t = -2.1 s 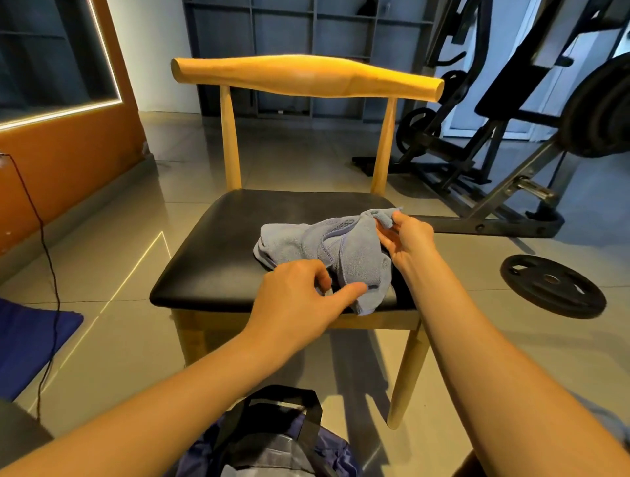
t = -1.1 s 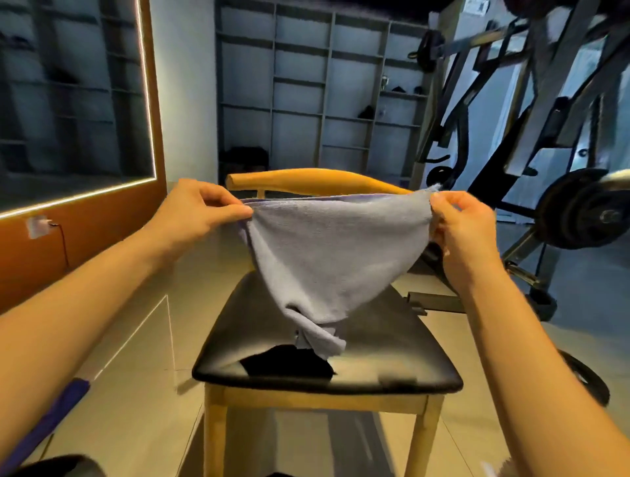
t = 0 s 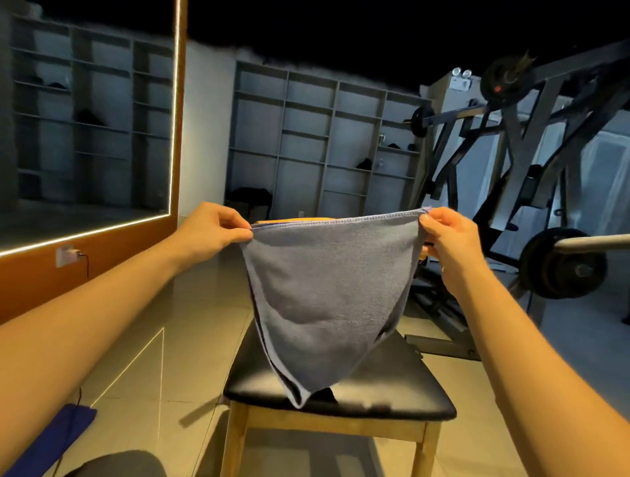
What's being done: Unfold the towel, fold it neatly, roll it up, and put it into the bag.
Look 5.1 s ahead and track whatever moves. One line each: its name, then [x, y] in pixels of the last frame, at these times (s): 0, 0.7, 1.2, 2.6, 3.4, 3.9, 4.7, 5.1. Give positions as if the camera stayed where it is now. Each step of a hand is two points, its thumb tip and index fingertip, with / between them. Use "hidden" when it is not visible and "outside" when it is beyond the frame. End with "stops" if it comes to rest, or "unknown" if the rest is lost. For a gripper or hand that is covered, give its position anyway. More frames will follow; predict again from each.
light blue towel: [327, 290] [314, 356] [303, 368] [315, 353] [323, 361] [312, 360] [309, 369] [305, 375]
left hand: [254, 233]/[254, 234] [270, 271]/[271, 270] [267, 299]/[270, 297] [304, 355]/[291, 335] [291, 349]/[280, 339] [269, 336]/[263, 340] [268, 323]/[259, 328] [269, 318]/[262, 322]
right hand: [420, 216]/[414, 219] [399, 274]/[399, 275] [371, 305]/[369, 307] [365, 390]/[364, 396] [387, 401]/[392, 414] [378, 379]/[384, 390] [365, 349]/[371, 353] [358, 327]/[366, 328]

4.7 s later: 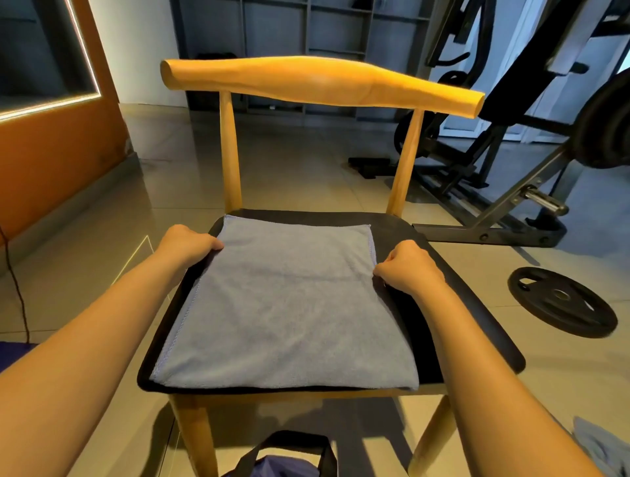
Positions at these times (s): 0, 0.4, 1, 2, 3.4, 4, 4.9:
light blue towel: [293, 303] [290, 307] [304, 293] [304, 293] [302, 342] [304, 311] [297, 294]
left hand: [224, 245]/[212, 252] [228, 235]/[220, 241] [268, 304]/[269, 272] [181, 312]/[196, 313] [173, 281]/[178, 285] [219, 251]/[221, 259] [227, 238]/[223, 237]
right hand: [376, 268]/[385, 273] [363, 234]/[376, 235] [357, 301]/[364, 273] [428, 342]/[417, 340] [457, 307]/[438, 309] [384, 265]/[383, 273] [366, 276]/[374, 273]

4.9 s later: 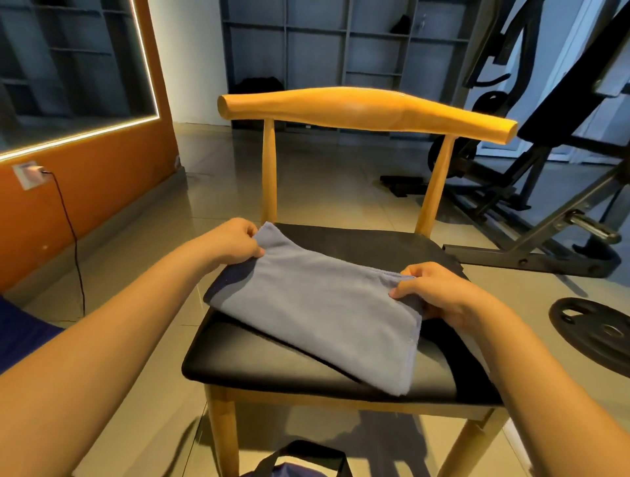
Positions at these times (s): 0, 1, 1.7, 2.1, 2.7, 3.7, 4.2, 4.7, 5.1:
light blue towel: [323, 305] [346, 307] [340, 309] [338, 314] [339, 317] [335, 322] [338, 317] stops
left hand: [263, 249]/[259, 249] [345, 388]/[342, 370] [314, 341]/[314, 321] [297, 339]/[304, 345] [300, 369]/[305, 355] [292, 339]/[279, 351] [297, 342]/[291, 335] [296, 315]/[284, 321] [305, 343]/[302, 321]
right hand: [389, 293]/[398, 291] [413, 324]/[410, 321] [401, 328]/[399, 331] [397, 330]/[406, 356] [390, 344]/[407, 352] [384, 343]/[396, 344] [385, 353]/[389, 346] [383, 331]/[393, 332] [373, 356]/[381, 341]

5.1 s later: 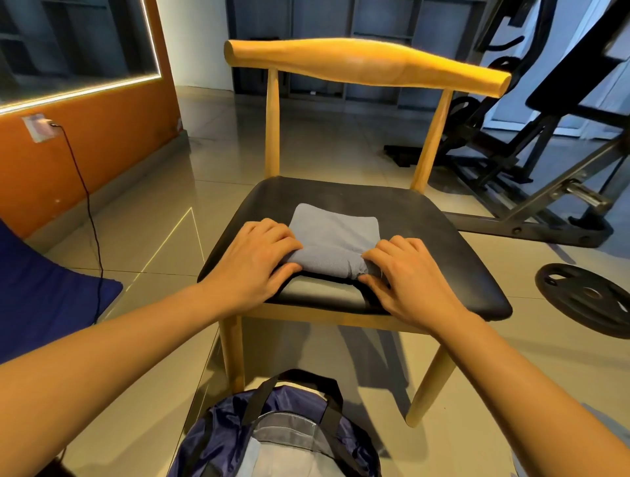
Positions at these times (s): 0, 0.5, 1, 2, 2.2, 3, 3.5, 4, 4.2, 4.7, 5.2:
light blue towel: [332, 244] [323, 241] [323, 236] [327, 229] [332, 228] [324, 226] [319, 239] [325, 335] [312, 407] outside outside
navy duffel bag: [278, 433] [278, 433] [278, 433] [278, 433] [278, 433] [278, 433] [278, 433] [278, 433] [278, 433] [278, 433] outside
left hand: [301, 263]/[300, 248] [302, 242]/[287, 255] [310, 234]/[315, 234] [318, 219]/[322, 217] [324, 216]/[324, 213] [324, 210]/[302, 225] [324, 218]/[306, 236] [319, 285]/[312, 299] [317, 334]/[306, 348] [307, 409]/[293, 421] [258, 442]/[251, 437]
right hand: [360, 276]/[367, 266] [347, 261]/[348, 247] [347, 239]/[345, 237] [342, 224]/[341, 222] [345, 216]/[341, 223] [338, 236]/[338, 215] [339, 245]/[336, 224] [323, 323]/[325, 280] [293, 403]/[281, 362] [298, 450]/[292, 462] outside

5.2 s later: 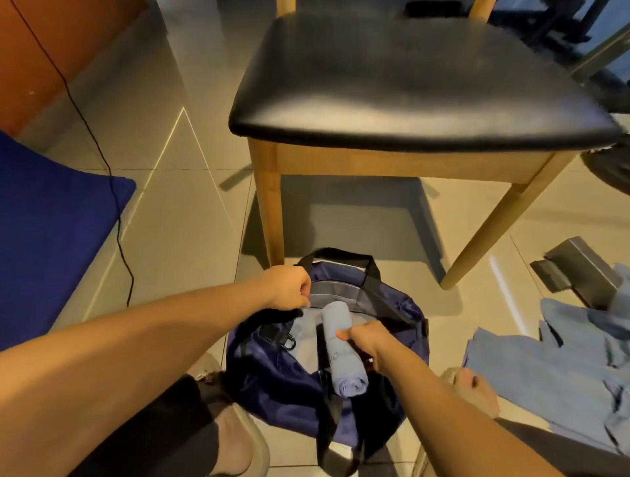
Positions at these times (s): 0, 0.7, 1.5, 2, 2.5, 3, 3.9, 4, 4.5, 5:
light blue towel: [343, 349] [316, 332] [316, 337] [317, 342] [316, 340] [319, 340] hidden hidden hidden hidden
light blue towel: [541, 374] [541, 374] [541, 374] [541, 374] [541, 374] [541, 374] [545, 367] [542, 371] [594, 356] outside
navy duffel bag: [325, 354] [331, 353] [329, 353] [330, 352] [331, 356] [328, 359] [359, 248] stops
left hand: [309, 303]/[301, 299] [283, 364]/[286, 303] [316, 355]/[317, 297] [320, 358]/[324, 308] [320, 347]/[319, 309] [327, 357]/[324, 314] [491, 358]/[488, 335] [492, 368]/[489, 342] [536, 322]/[530, 323] outside
right hand: [337, 334]/[354, 332] [313, 335]/[328, 339] [344, 351]/[345, 346] [368, 371]/[364, 361] [395, 375]/[394, 369] [386, 360]/[384, 355] [537, 390]/[552, 360] [529, 395]/[545, 363] [593, 380]/[592, 352] outside

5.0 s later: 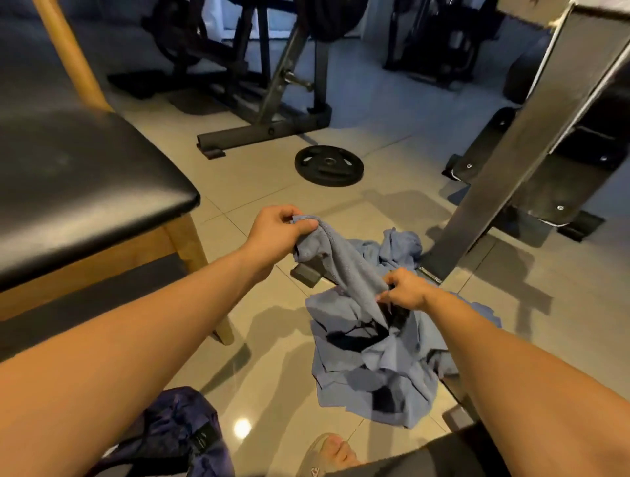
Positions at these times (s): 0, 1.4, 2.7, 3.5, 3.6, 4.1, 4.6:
light blue towel: [352, 270] outside outside outside outside outside outside
left hand: [310, 222]/[307, 229] outside outside outside outside outside outside
right hand: [380, 299]/[397, 295] outside outside outside outside outside outside

